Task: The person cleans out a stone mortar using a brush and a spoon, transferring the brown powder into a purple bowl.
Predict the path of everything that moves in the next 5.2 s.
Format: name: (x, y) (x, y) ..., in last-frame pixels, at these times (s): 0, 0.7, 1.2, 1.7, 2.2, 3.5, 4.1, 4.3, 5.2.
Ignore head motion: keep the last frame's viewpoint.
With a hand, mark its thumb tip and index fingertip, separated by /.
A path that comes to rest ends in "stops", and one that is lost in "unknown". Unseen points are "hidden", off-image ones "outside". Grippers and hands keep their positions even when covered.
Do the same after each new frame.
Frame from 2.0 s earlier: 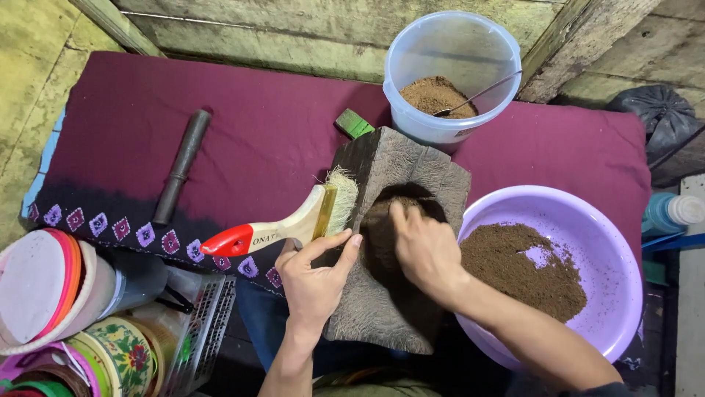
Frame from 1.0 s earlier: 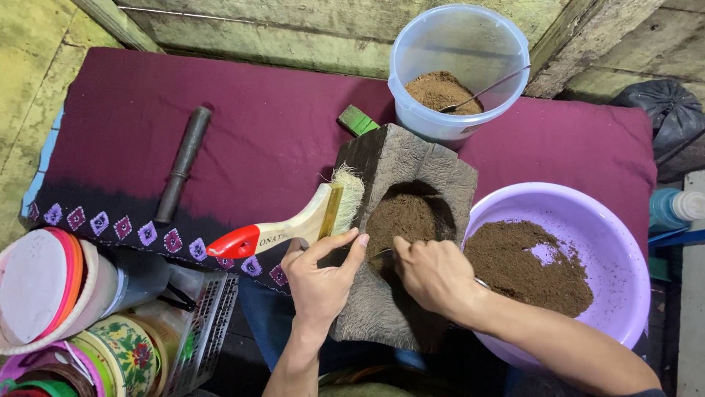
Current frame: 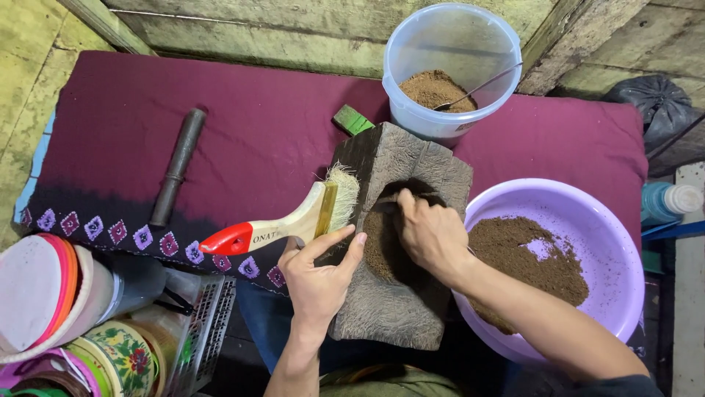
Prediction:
metal spoon: (413, 215) (428, 247) (412, 210) (412, 205) (409, 232) (405, 209) (403, 239) (402, 249) (409, 206)
right hand: (411, 223)/(408, 209) (413, 246)/(409, 235) (419, 225)/(417, 212) (421, 218)/(415, 204) (416, 233)/(408, 228) (410, 217)/(398, 197) (408, 215)/(397, 204) (397, 250)/(386, 240) (411, 220)/(403, 203)

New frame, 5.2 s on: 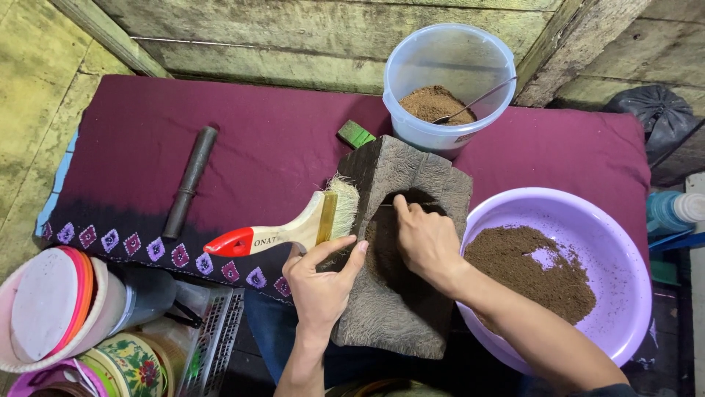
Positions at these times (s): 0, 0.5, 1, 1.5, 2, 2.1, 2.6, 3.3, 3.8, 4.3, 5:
metal spoon: (410, 215) hidden hidden hidden hidden hidden hidden (408, 222) (407, 237) (414, 266) (411, 264)
right hand: (411, 229)/(404, 212) (402, 235)/(396, 229) (399, 249)/(395, 245) (397, 256)/(394, 246) (403, 253)/(396, 241) (401, 241)/(397, 228) (403, 250)/(395, 240) (412, 232)/(392, 209) (406, 237)/(395, 228) (414, 266)/(397, 251) (426, 270)/(425, 266)

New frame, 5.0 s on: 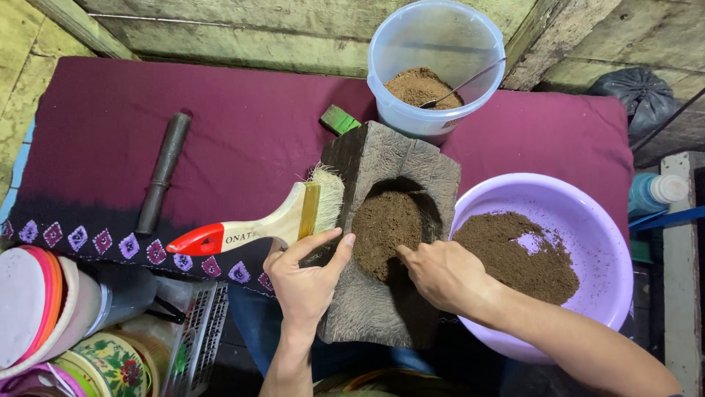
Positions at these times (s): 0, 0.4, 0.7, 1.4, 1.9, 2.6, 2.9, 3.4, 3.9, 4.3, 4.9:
paintbrush with red-tipped handle: (275, 223) (274, 224) (278, 228) (324, 218) (365, 209) (357, 200) (356, 201) (364, 206) (362, 206) (306, 230) (315, 233)
metal spoon: (399, 255) (398, 254) (406, 244) (547, 277) (516, 267) (488, 279) (475, 292) (486, 323) (500, 304) (447, 238) (452, 262)
block-shaped stone mortar: (387, 233) (384, 234) (386, 237) (399, 234) (406, 234) (411, 238) (412, 236) (416, 237) (415, 235) stops
left hand: (358, 238)/(341, 230) (358, 237)/(341, 230) (358, 237)/(338, 223) (376, 239)/(384, 225) (409, 253)/(411, 230) (402, 247)/(399, 218) (392, 248)/(393, 221) (406, 251)/(403, 226) (401, 249)/(399, 226) (372, 242)/(364, 224) (365, 223)/(379, 211)
right hand: (414, 261)/(413, 257) (401, 265)/(421, 270) (406, 260)/(420, 265) (537, 283)/(558, 298) (532, 283)/(534, 270) (473, 299)/(495, 275) (475, 334)/(491, 284) (503, 341)/(502, 323) (496, 330)/(503, 291) (457, 250)/(445, 234) (438, 260)/(426, 252)

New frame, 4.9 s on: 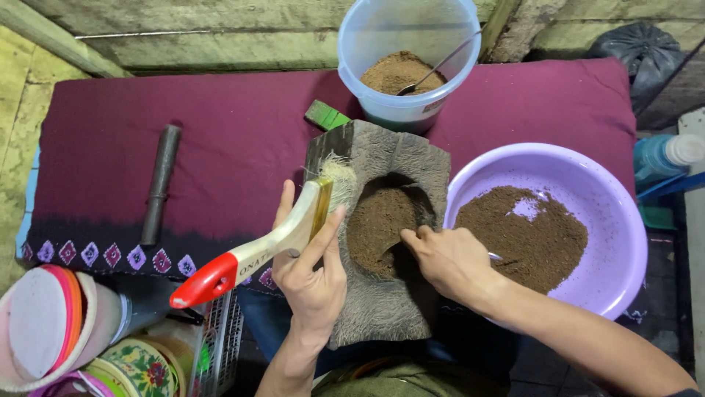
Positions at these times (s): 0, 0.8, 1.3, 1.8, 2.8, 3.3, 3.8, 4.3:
metal spoon: (441, 249) (398, 224) (404, 221) (404, 225) (412, 235) (438, 244) (403, 246) (401, 229)
left hand: (334, 222)/(342, 210) (334, 225)/(335, 215) (334, 225)/(335, 218) (337, 226)/(338, 220) stops
right hand: (427, 248)/(415, 242) (397, 226)/(382, 206) (403, 221)/(388, 202) (409, 223)/(390, 206) (416, 235)/(395, 212) (422, 238)/(411, 222) (391, 248)/(374, 232) (398, 233)/(375, 221)

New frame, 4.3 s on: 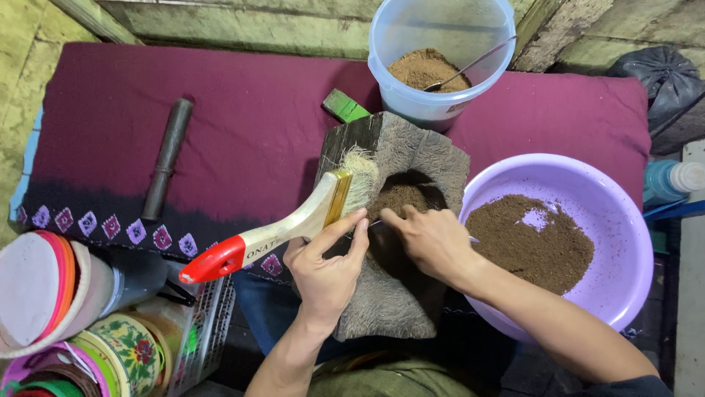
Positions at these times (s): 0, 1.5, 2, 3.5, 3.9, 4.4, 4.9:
paintbrush with red-tipped handle: (297, 222) (296, 221) (294, 223) (435, 289) (449, 256) (355, 226) (326, 239)
metal spoon: (416, 228) (432, 257) (454, 238) (445, 227) (525, 240) (496, 233) (459, 217)
block-shaped stone mortar: (393, 224) (389, 222) (390, 223) (390, 222) (394, 222) (408, 226) (408, 226)
left hand: (364, 220)/(364, 216) (364, 220)/(364, 214) (363, 223)/(361, 219) (441, 319)/(460, 285) (403, 267)/(441, 245) (427, 260)/(409, 200) (365, 216)/(371, 201)
right hand: (413, 231)/(390, 218) (431, 258)/(417, 250) (437, 239)/(421, 226) (446, 235)/(467, 231) (529, 254)/(547, 256) (517, 252)/(505, 230) (461, 212)/(447, 194)

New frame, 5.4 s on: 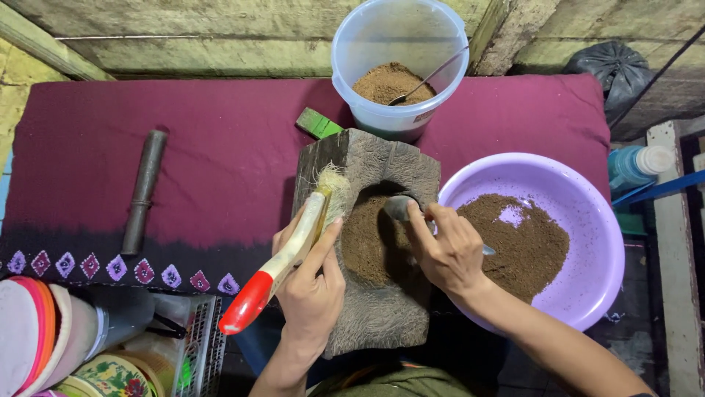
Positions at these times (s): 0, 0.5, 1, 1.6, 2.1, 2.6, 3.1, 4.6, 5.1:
metal spoon: (427, 223) (441, 237) (442, 241) (429, 233) (429, 229) (443, 266) (439, 261) (414, 278) (395, 248)
block-shaped stone mortar: (368, 238) (362, 238) (356, 240) (349, 243) stops
right hand: (421, 222)/(412, 202) (409, 234)/(420, 221) (412, 241)/(425, 229) (404, 233)/(412, 218) (404, 229)/(412, 217) (414, 264)/(428, 262) (410, 254)/(425, 254) (401, 275)/(419, 280) (396, 246)/(387, 244)

